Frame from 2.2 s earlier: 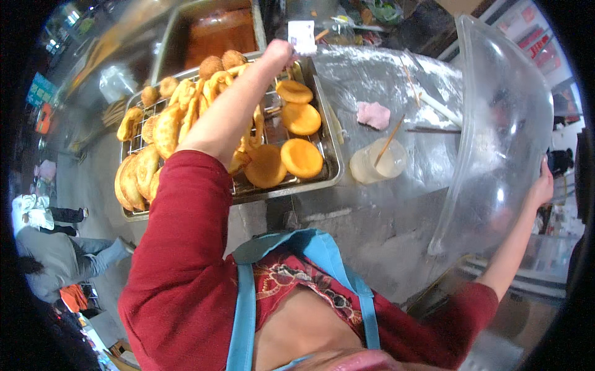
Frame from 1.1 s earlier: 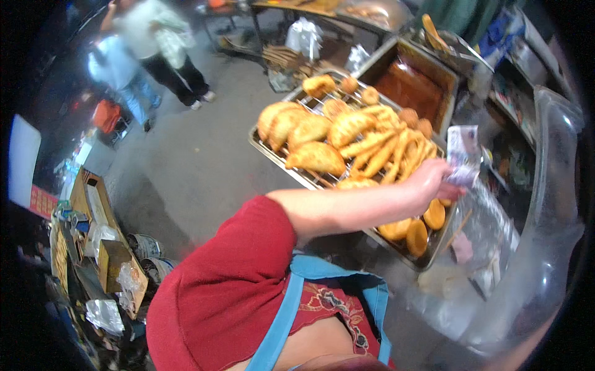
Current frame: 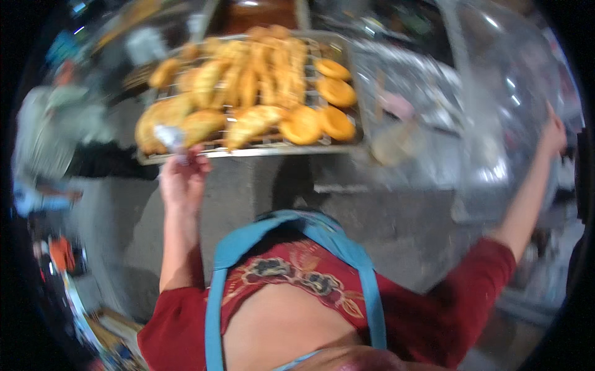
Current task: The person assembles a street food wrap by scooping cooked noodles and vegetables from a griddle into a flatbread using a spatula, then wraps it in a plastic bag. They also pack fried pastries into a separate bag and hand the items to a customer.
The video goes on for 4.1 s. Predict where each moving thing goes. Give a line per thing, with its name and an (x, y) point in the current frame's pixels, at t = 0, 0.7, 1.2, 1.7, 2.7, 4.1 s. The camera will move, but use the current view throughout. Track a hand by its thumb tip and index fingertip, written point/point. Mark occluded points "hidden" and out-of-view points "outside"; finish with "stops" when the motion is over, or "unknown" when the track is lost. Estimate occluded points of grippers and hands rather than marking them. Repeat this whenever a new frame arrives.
purple and white banknote: (170, 139) (181, 141) (205, 128) (224, 197) (197, 300) hidden
large clear plastic tray cover: (502, 107) (436, 134) (430, 121) (437, 144) stops
left hand: (178, 153)/(190, 146) (183, 149)/(195, 146) (208, 146)/(222, 142) (221, 208)/(227, 205) (204, 310)/(196, 306) outside
right hand: (546, 103)/(549, 113) (466, 112)/(471, 120) (472, 119)/(478, 118) (252, 203)/(249, 189) (196, 295)/(193, 295) (154, 365)/(157, 365)

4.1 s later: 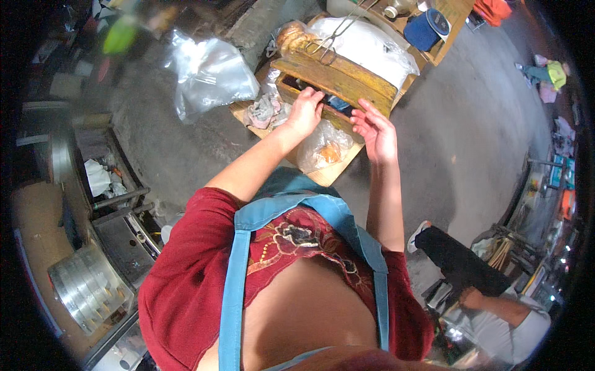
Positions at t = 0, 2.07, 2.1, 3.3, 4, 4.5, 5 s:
yellow wooden cash box lid: (337, 76) (343, 57) stops
clear plastic bag: hidden hidden hidden (269, 197) (304, 303) (329, 335) (371, 339)
left hand: (319, 106)/(323, 97) (285, 177)/(289, 171) (279, 170)/(283, 163) (258, 218)/(263, 218) (328, 280)/(314, 287) (334, 335)/(330, 329) (388, 344)/(377, 341)
right hand: (369, 114)/(360, 102) (288, 291)/(290, 287) (289, 288)/(289, 286) (273, 215)/(273, 205) (290, 314)/(304, 311) (333, 339)/(343, 343) (382, 343)/(390, 340)

